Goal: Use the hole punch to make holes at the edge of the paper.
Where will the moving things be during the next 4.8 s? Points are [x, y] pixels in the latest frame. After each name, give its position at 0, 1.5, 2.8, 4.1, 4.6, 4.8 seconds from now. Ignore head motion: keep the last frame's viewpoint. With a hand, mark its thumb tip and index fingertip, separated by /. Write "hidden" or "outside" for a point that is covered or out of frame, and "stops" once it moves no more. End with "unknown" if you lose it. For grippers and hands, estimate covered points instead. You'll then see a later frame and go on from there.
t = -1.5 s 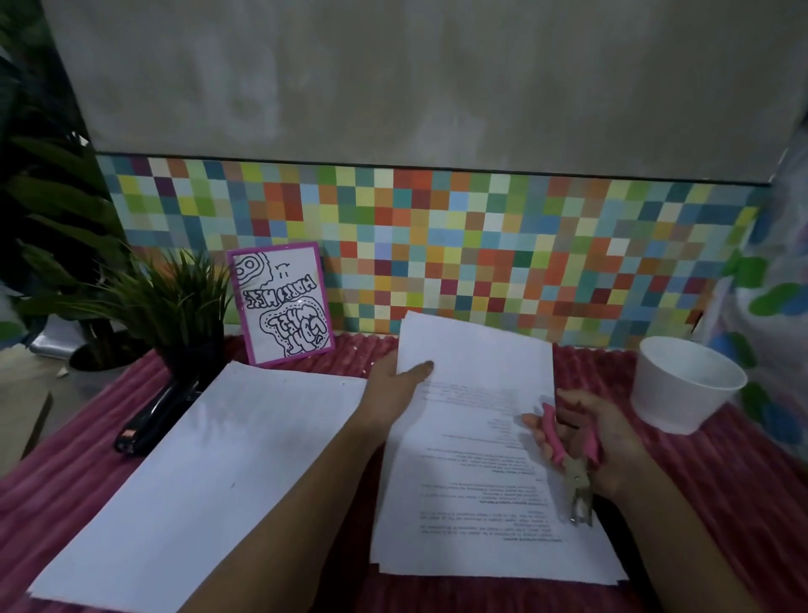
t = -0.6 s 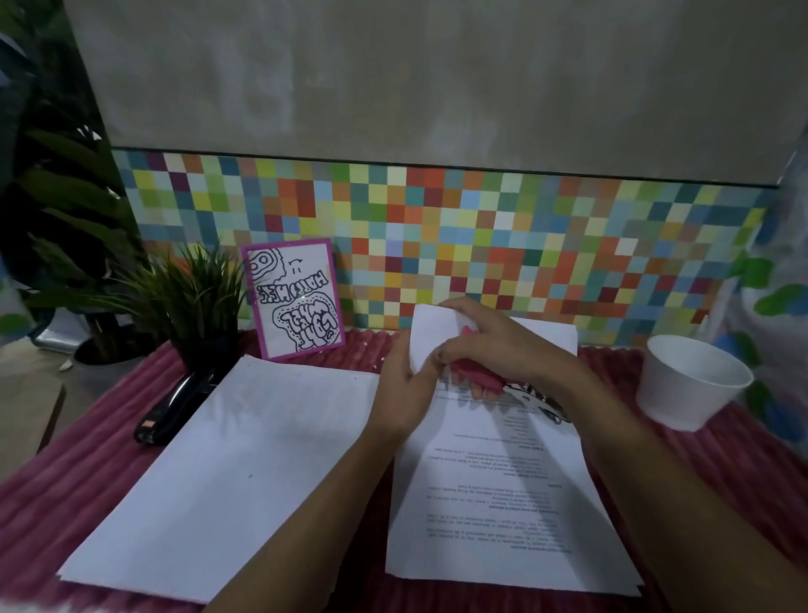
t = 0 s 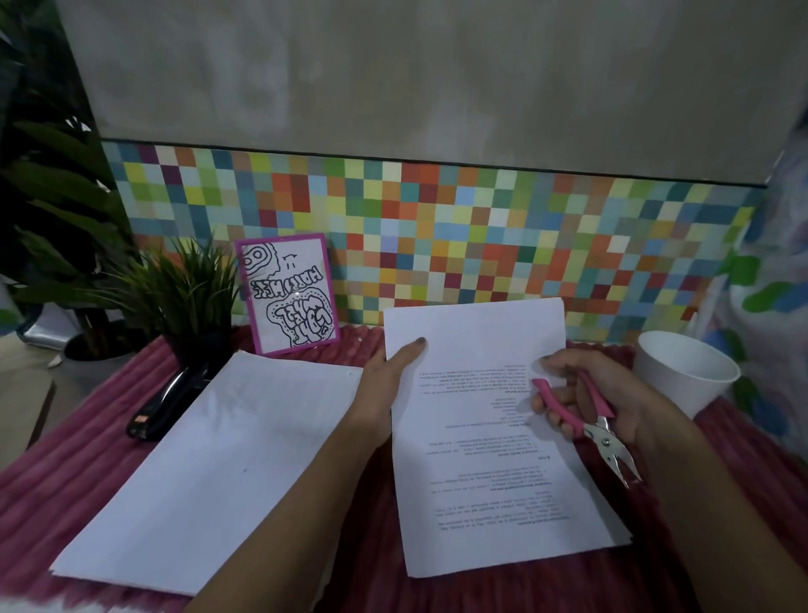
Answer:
printed paper sheets: [486, 432] [489, 454] [483, 454] [487, 473] stops
pink-handled hole punch: [596, 428] [515, 373] [593, 435] [496, 386] [511, 380] [506, 380]
left hand: [426, 343]/[427, 340] [444, 359]/[445, 341] [441, 389]/[441, 373] [437, 354]/[444, 356] [441, 347]/[449, 350] [445, 347]/[450, 360]
right hand: [540, 368]/[532, 393] [443, 338]/[447, 297] [536, 372]/[534, 405] [430, 356]/[424, 357] [450, 337]/[430, 323] [445, 336]/[422, 320]

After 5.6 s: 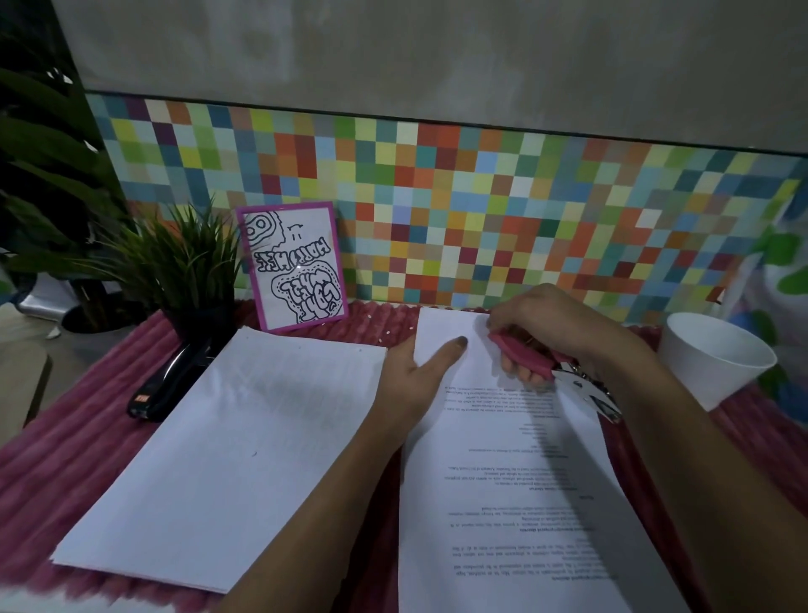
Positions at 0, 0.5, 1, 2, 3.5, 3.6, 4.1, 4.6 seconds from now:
pink-handled hole punch: [558, 369] [611, 389] [665, 323] [588, 353] [650, 424] [640, 422] [654, 405] [557, 271]
left hand: [457, 340]/[454, 329] [448, 351]/[449, 342] [442, 357]/[452, 349] [443, 350]/[443, 334] [431, 343]/[438, 332] [436, 347]/[442, 336] [432, 345]/[437, 334] [435, 340]/[443, 332]
right hand: [490, 327]/[497, 350] [543, 358]/[553, 376] [673, 259]/[654, 259] [516, 300]/[505, 284] [592, 378]/[584, 375] [582, 380]/[575, 376] [573, 359]/[554, 319] [577, 202]/[570, 187]

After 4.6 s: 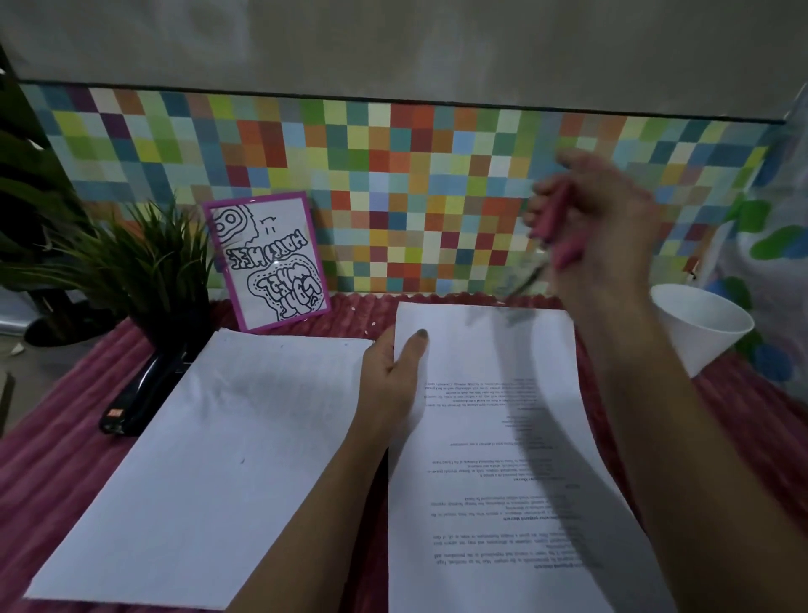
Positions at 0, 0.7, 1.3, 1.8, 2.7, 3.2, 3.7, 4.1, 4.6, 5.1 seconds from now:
printed paper sheets: [495, 452] [500, 453] [501, 455] [500, 460] [498, 464] [497, 468] [496, 470] [498, 466] [494, 471] [487, 468]
pink-handled hole punch: [543, 250] [444, 257] [440, 264] [438, 264] [439, 276] [442, 277] [449, 275] [448, 270] [444, 279] [474, 273]
left hand: [423, 329]/[430, 320] [426, 331]/[435, 308] [425, 332]/[436, 310] [430, 335]/[445, 327] [438, 329]/[439, 315] [433, 337]/[439, 351] [441, 342]/[451, 342] [430, 335]/[446, 347] [427, 334]/[432, 372] [411, 326]/[413, 367]
right hand: [560, 177]/[552, 162] [460, 184]/[440, 187] [443, 190]/[421, 198] [450, 165]/[424, 204] [448, 187]/[432, 228] [442, 213]/[426, 221] [458, 233]/[435, 225] [458, 232]/[439, 217] [441, 228]/[419, 219] [487, 226]/[466, 209]

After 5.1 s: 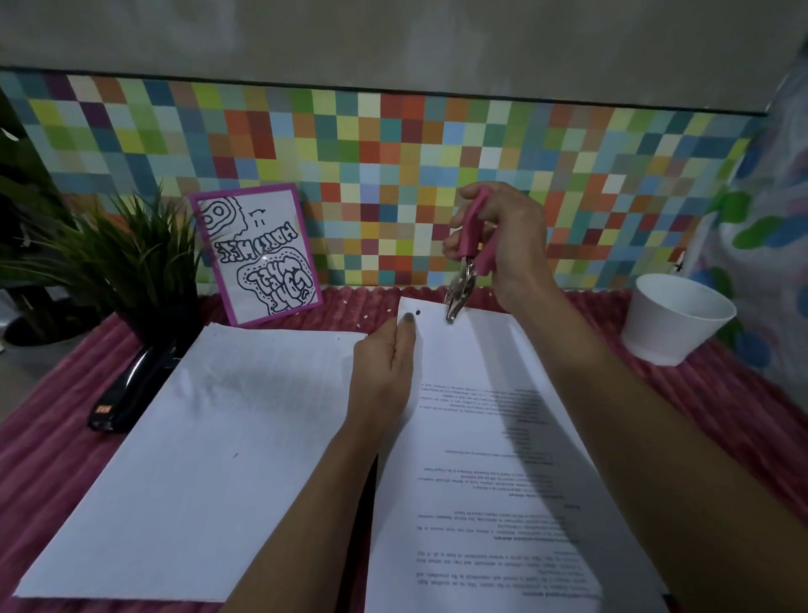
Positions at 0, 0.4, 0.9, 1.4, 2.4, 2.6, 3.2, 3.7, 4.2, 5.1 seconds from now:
pink-handled hole punch: [467, 263] [475, 264] [491, 267] [498, 268] [474, 284] [480, 282] [510, 280] [540, 276] [543, 281] [540, 287]
left hand: [406, 317]/[408, 357] [412, 320]/[417, 358] [413, 319]/[417, 358] [411, 320]/[416, 359] [468, 336]/[452, 333] [466, 342]/[460, 339] [454, 340]/[450, 337] [464, 335]/[460, 329] [462, 340]/[459, 333] [526, 336]/[510, 342]
right hand: [480, 216]/[459, 199] [477, 197]/[459, 203] [490, 199]/[472, 211] [500, 202]/[487, 218] [473, 209]/[464, 240] [480, 216]/[466, 234] [510, 220]/[487, 221] [545, 217]/[521, 220] [536, 224]/[513, 227] [538, 220]/[522, 246]

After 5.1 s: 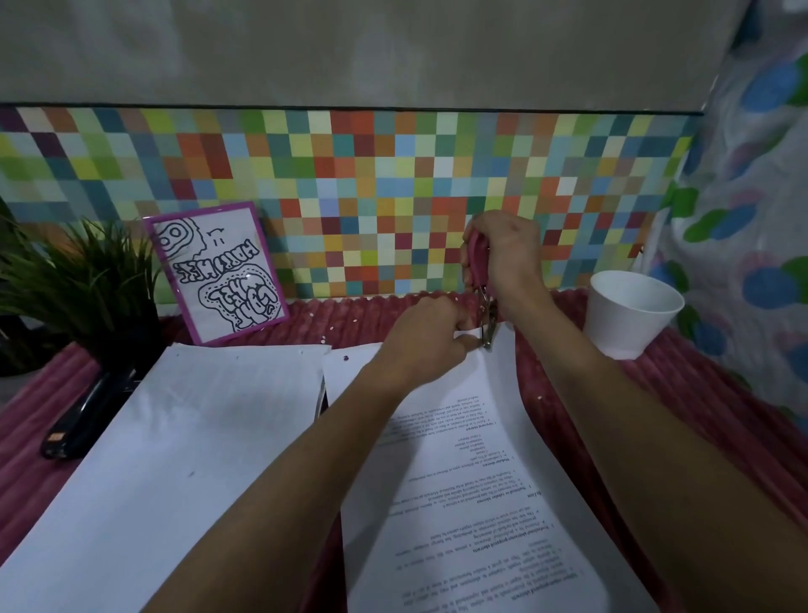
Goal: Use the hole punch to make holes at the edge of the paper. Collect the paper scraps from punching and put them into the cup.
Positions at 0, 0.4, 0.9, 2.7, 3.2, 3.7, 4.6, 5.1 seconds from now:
printed paper sheets: [446, 461] [444, 467] [444, 464] [426, 446] [423, 424] [253, 409] [234, 457] [221, 455]
pink-handled hole punch: [484, 291] [481, 295] [478, 289] hidden hidden hidden [526, 436] [526, 436]
left hand: [477, 339]/[461, 346] [466, 348]/[446, 352] [468, 340]/[461, 347] [442, 319]/[436, 330] [413, 300]/[388, 315] [261, 211]/[262, 226] [182, 487]/[169, 489] [206, 461]/[203, 442]
right hand: [477, 227]/[463, 252] [470, 213]/[460, 253] [472, 227]/[456, 238] unknown

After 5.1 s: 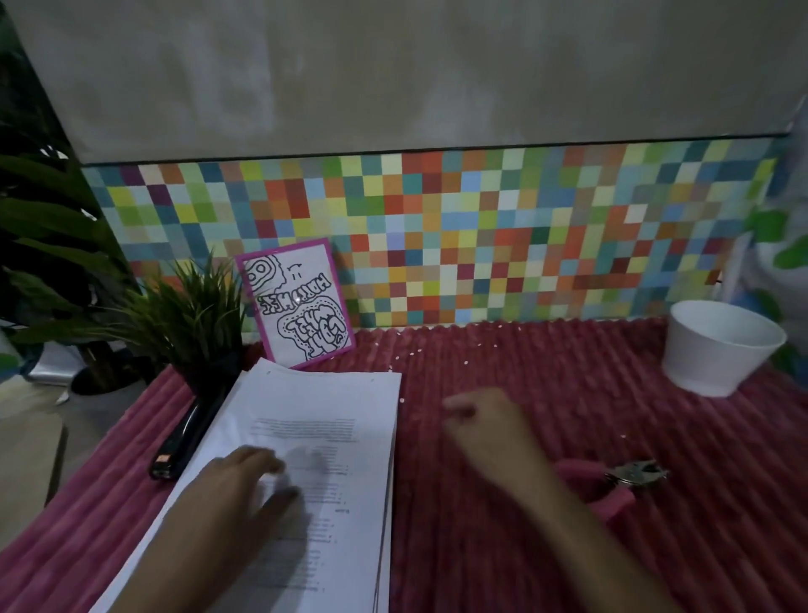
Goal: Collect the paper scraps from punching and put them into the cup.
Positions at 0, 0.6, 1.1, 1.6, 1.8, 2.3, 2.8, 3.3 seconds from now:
printed paper sheets: [290, 480] [268, 466] stops
left hand: [298, 488]/[294, 470] [478, 424]/[469, 428] [458, 411]/[459, 418] [447, 414]/[449, 427] [449, 408]/[446, 423] [442, 419]/[434, 435] [679, 300]/[673, 305] [706, 306]/[715, 300]
right hand: [453, 423]/[440, 422] [492, 405]/[490, 415] [484, 413]/[481, 415] [502, 407]/[495, 415] [483, 414]/[475, 420] [480, 421]/[472, 428] [746, 299]/[752, 318] [766, 321]/[735, 316]

